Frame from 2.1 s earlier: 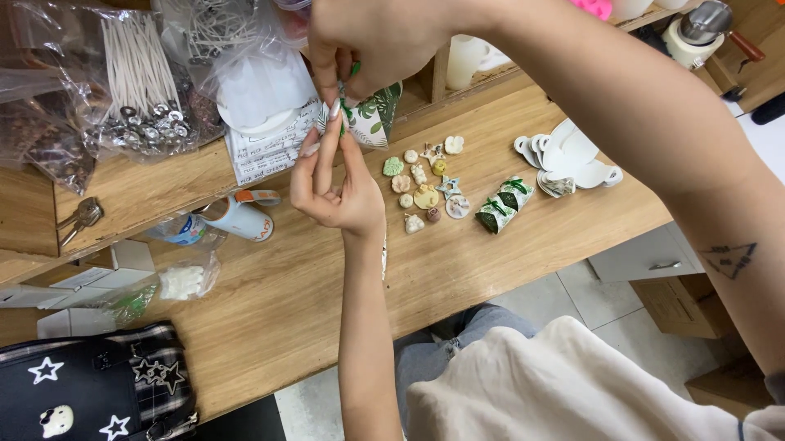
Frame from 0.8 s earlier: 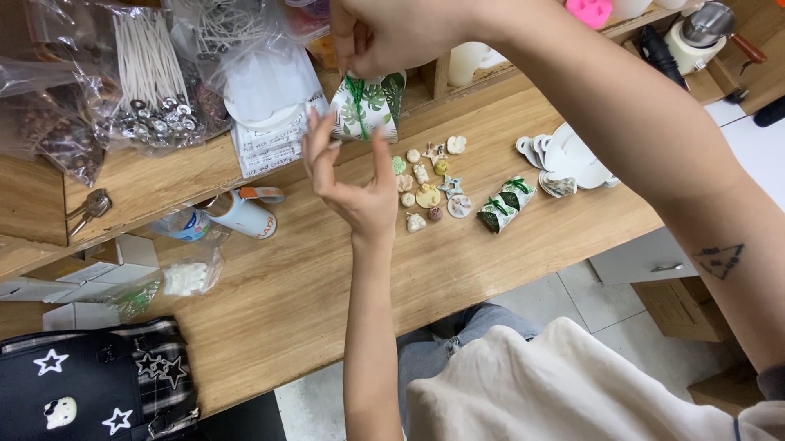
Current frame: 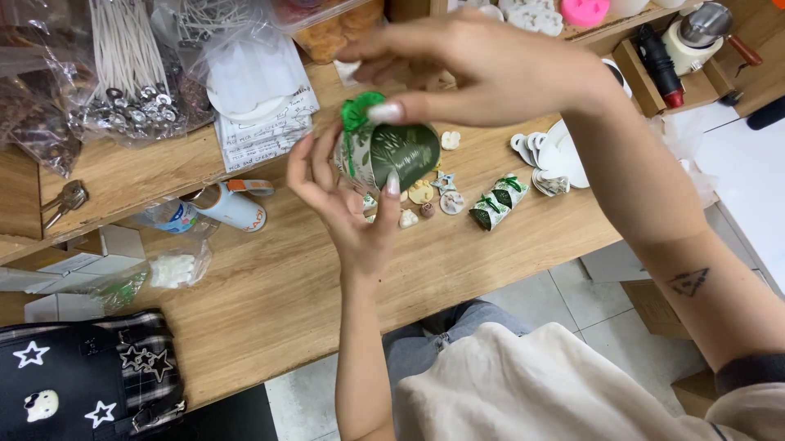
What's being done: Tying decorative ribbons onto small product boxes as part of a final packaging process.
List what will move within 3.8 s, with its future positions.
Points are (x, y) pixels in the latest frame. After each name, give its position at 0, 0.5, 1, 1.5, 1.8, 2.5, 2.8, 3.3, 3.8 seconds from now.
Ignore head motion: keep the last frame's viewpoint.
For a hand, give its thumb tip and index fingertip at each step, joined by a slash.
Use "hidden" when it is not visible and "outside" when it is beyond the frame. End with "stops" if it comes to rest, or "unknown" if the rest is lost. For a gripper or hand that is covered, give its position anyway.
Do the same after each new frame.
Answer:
leaf-print gift box with green bow: (390, 149) (458, 223) (506, 221) (506, 191) (487, 194) (601, 345) (601, 345) (601, 345) hidden
left hand: (396, 182)/(299, 142) (439, 253)/(406, 205) (447, 297)/(423, 269) (441, 301)/(423, 282) (434, 301)/(416, 284) (380, 263)/(377, 257) unknown
right hand: (384, 118)/(349, 56) (480, 257)/(443, 189) (483, 290)/(476, 250) (459, 247)/(480, 219) (465, 247)/(488, 221) (465, 260)/(491, 231) (488, 239)/(507, 216) unknown

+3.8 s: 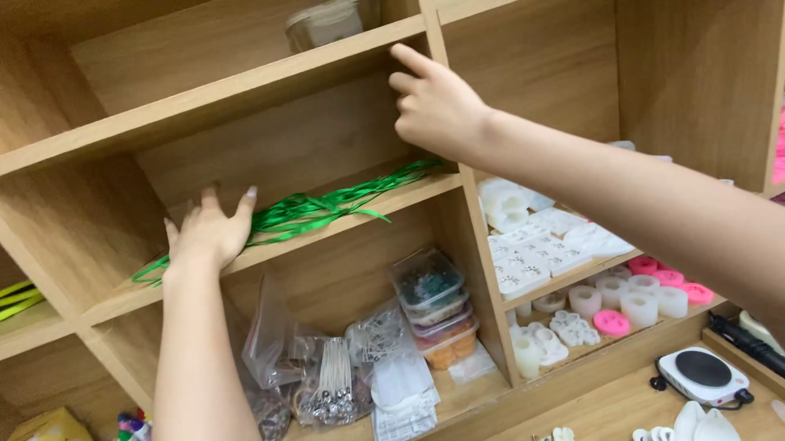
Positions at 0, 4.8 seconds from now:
bundle of green ribbons: (300, 212) (284, 169)
left hand: (250, 193)/(208, 182) (199, 171)/(188, 186)
right hand: (430, 121)/(436, 122) (276, 177)/(284, 175)

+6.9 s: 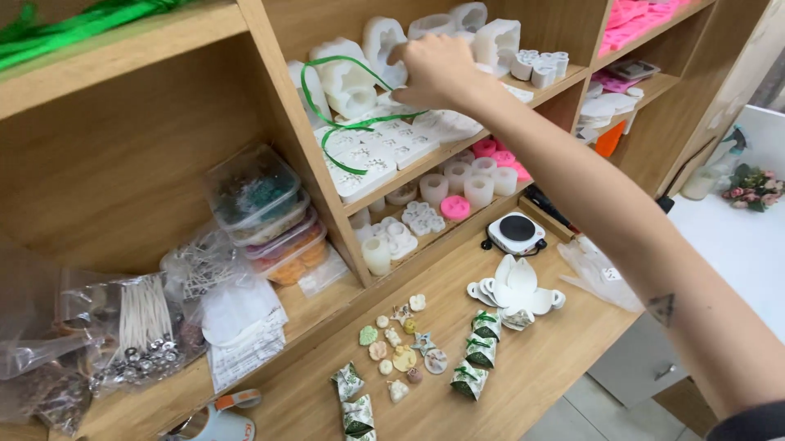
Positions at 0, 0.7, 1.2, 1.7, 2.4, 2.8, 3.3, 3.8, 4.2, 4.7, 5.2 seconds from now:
leaf-print gift box: hidden outside outside outside outside (350, 438) (366, 437) (354, 433) (360, 431) (368, 430) (362, 436)
green ribbon strand: (350, 61) (446, 120) (424, 437) (465, 433) (456, 377) (454, 426) (417, 408) (419, 407) (419, 408) (419, 408) (415, 426)
right hand: (397, 100)/(393, 67) (525, 147)/(534, 126) outside/(411, 428) (477, 360)/(465, 346) (472, 358)/(464, 351) (486, 435)/(489, 437) (436, 434)/(439, 436) (429, 430)/(429, 430) (427, 431)/(427, 431) (426, 428)/(426, 428) (423, 430)/(417, 411)

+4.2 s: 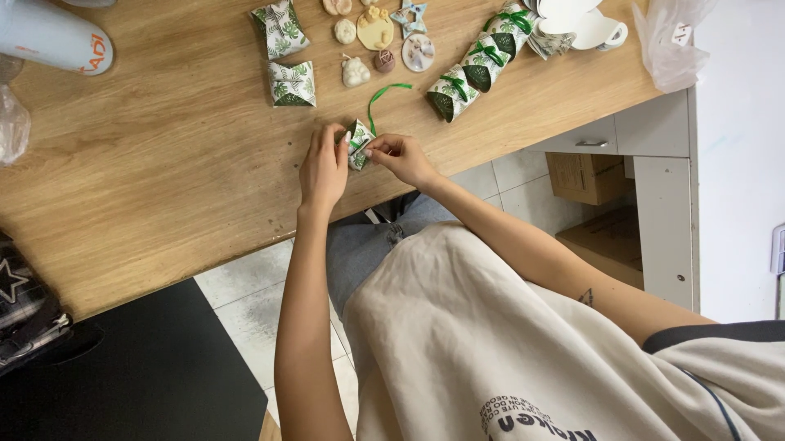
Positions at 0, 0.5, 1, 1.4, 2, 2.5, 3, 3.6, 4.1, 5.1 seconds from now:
leaf-print gift box: (358, 145) (359, 144) (344, 150) (331, 172) (349, 223) (413, 274) (423, 259) (422, 235) (419, 235) (432, 224)
green ribbon strand: (372, 125) (374, 126) (364, 145) (378, 149) (380, 155) (397, 208) (409, 215) (437, 191) (419, 186) (423, 178)
left hand: (345, 139)/(339, 132) (349, 143)/(347, 137) (308, 159)/(306, 160) (307, 178)/(297, 171) (347, 174)/(343, 127) (379, 208)/(389, 195) (389, 220)/(398, 219) (398, 192)/(401, 195) (408, 185)/(409, 190) (408, 186)/(410, 187)
right hand: (368, 152)/(365, 152) (368, 149)/(366, 149) (367, 152)/(366, 128) (366, 153)/(359, 144) (401, 154)/(390, 148) (429, 202)/(422, 201) (428, 211)/(426, 213) (461, 192)/(441, 183) (425, 179)/(422, 175) (423, 176)/(426, 172)

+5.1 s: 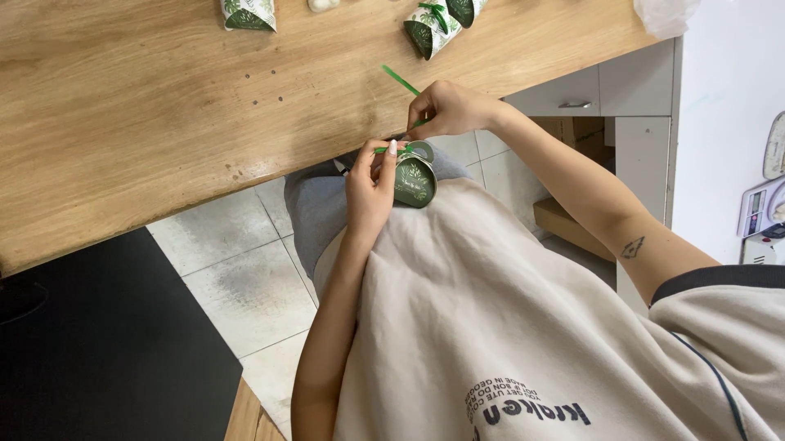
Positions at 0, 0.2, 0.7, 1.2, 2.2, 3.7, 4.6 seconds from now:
green ribbon strand: (410, 141) (415, 146) (426, 152) (431, 147) (422, 142) (421, 150) (418, 134)
left hand: (393, 148)/(395, 150) (395, 148)/(399, 153) (425, 145)/(407, 131) (412, 146)/(406, 130) stops
right hand: (411, 139)/(414, 135) (423, 146)/(424, 147) (428, 149)/(430, 151) (452, 152)/(441, 146) (503, 114)/(451, 132) (474, 104)/(440, 132) (464, 110)/(463, 139)

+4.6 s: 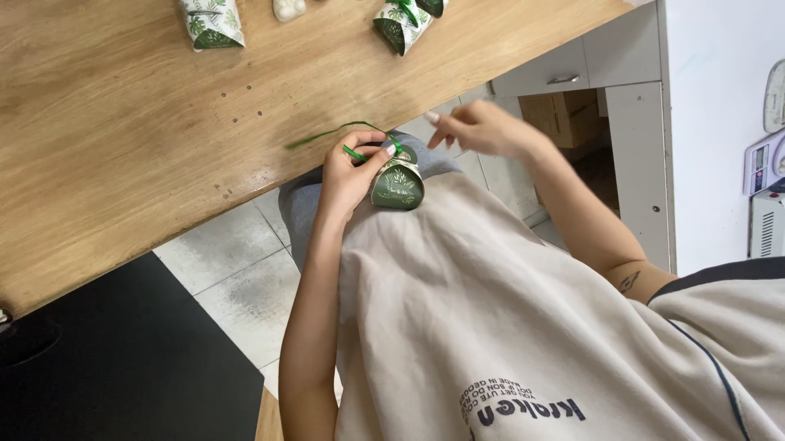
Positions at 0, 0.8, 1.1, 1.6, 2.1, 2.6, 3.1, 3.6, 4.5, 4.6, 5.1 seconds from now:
green ribbon strand: (392, 142) (396, 135) (391, 133) (396, 129) (403, 131) (412, 151) (392, 154) (393, 156) (386, 139) stops
left hand: (390, 150)/(385, 138) (389, 144)/(385, 135) (391, 144)/(376, 124) (392, 147)/(389, 138) (391, 153)/(390, 151) (388, 154)/(388, 153) stops
right hand: (432, 114)/(437, 141) (396, 126)/(389, 130) (391, 132)/(385, 131) (400, 136)/(399, 139) (405, 141)/(409, 148) (431, 151)/(438, 161) (447, 103)/(428, 127) (443, 121)/(419, 140) (455, 63)/(465, 85) (430, 110)/(433, 130) (387, 133)/(388, 140)

